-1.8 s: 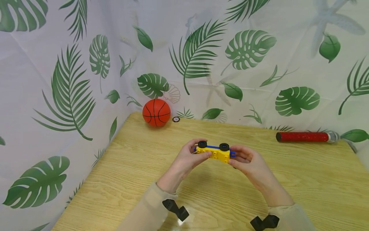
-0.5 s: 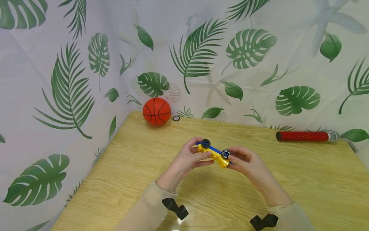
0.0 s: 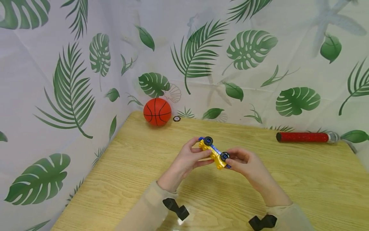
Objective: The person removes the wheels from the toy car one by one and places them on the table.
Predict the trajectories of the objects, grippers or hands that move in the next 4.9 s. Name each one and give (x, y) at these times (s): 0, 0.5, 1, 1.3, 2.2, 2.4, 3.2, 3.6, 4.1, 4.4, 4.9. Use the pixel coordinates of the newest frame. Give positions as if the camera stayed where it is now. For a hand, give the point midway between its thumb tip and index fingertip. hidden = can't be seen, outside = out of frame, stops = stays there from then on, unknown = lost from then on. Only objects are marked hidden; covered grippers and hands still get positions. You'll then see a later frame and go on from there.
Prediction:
black toy wheel: (225, 157) (224, 156) (222, 160) (221, 161) (222, 162) (222, 162) (223, 165) stops
black toy wheel: (208, 141) (208, 139) (212, 140) (211, 140) (213, 141) (213, 141) (216, 143) stops
right hand: (228, 153) (226, 153) (225, 155) (224, 156) (223, 159) (224, 159) (224, 162) stops

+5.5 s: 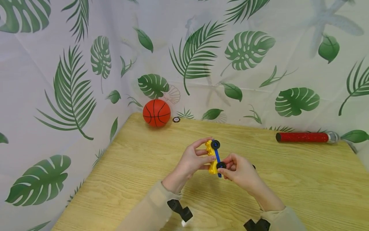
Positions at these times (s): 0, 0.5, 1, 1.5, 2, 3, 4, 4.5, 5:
black toy wheel: (221, 166) (222, 164) (229, 159) (230, 157) (232, 156) (236, 156) (243, 156) (251, 157) (260, 159)
black toy wheel: (216, 145) (212, 143) (210, 141) (209, 140) (209, 140) (211, 141) (210, 141) stops
right hand: (223, 163) (224, 161) (227, 155) (231, 153) (232, 150) (235, 152) (241, 153) (249, 153) (258, 154)

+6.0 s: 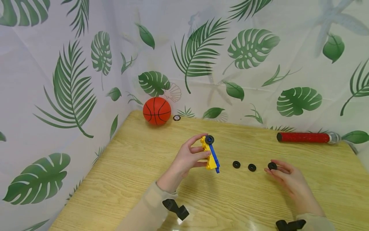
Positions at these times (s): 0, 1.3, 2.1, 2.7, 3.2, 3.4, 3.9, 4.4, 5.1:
black toy wheel: (209, 140) (208, 139) (208, 139) (208, 139) (208, 139) (209, 139) (209, 140) (211, 140) (217, 144)
right hand: (269, 160) (266, 165) (269, 165) (269, 164) (269, 164) (270, 162) (270, 151) (272, 145) (259, 142)

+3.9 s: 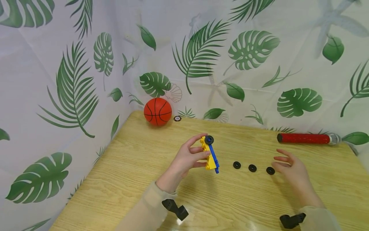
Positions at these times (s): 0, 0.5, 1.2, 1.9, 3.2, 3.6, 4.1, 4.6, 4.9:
yellow and blue toy car: (210, 155) (211, 155) (212, 157) (212, 158) (219, 160) stops
black toy wheel: (209, 140) (212, 141) (217, 145) (220, 149) (231, 155) stops
left hand: (212, 140) (212, 141) (216, 144) (217, 146) (224, 152) stops
right hand: (271, 151) (273, 146) (260, 143) (243, 144) (232, 150) (232, 150) (232, 152) stops

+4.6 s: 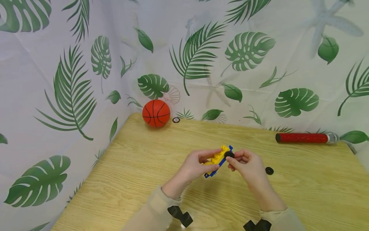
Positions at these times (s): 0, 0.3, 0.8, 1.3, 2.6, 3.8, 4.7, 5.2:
black toy wheel: (229, 156) (228, 156) (228, 156) (228, 156) (227, 156) (231, 156) (231, 153) (238, 151)
right hand: (231, 154) (231, 154) (231, 155) (230, 155) (229, 155) (230, 156) (232, 153) (234, 147)

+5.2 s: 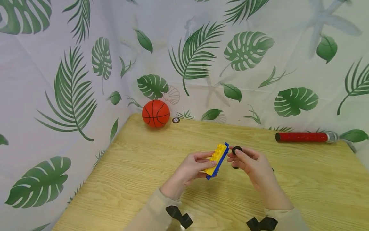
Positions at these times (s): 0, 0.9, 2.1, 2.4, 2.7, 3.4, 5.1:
yellow and blue toy car: (217, 160) (214, 160) (213, 157) stops
black toy wheel: (237, 151) (249, 152) (273, 153) (279, 155) (283, 156) (290, 160) (292, 171)
left hand: (219, 154) (215, 153) (215, 151) stops
right hand: (233, 146) (246, 147) (268, 147) (273, 149) (277, 149) (283, 153) (285, 164)

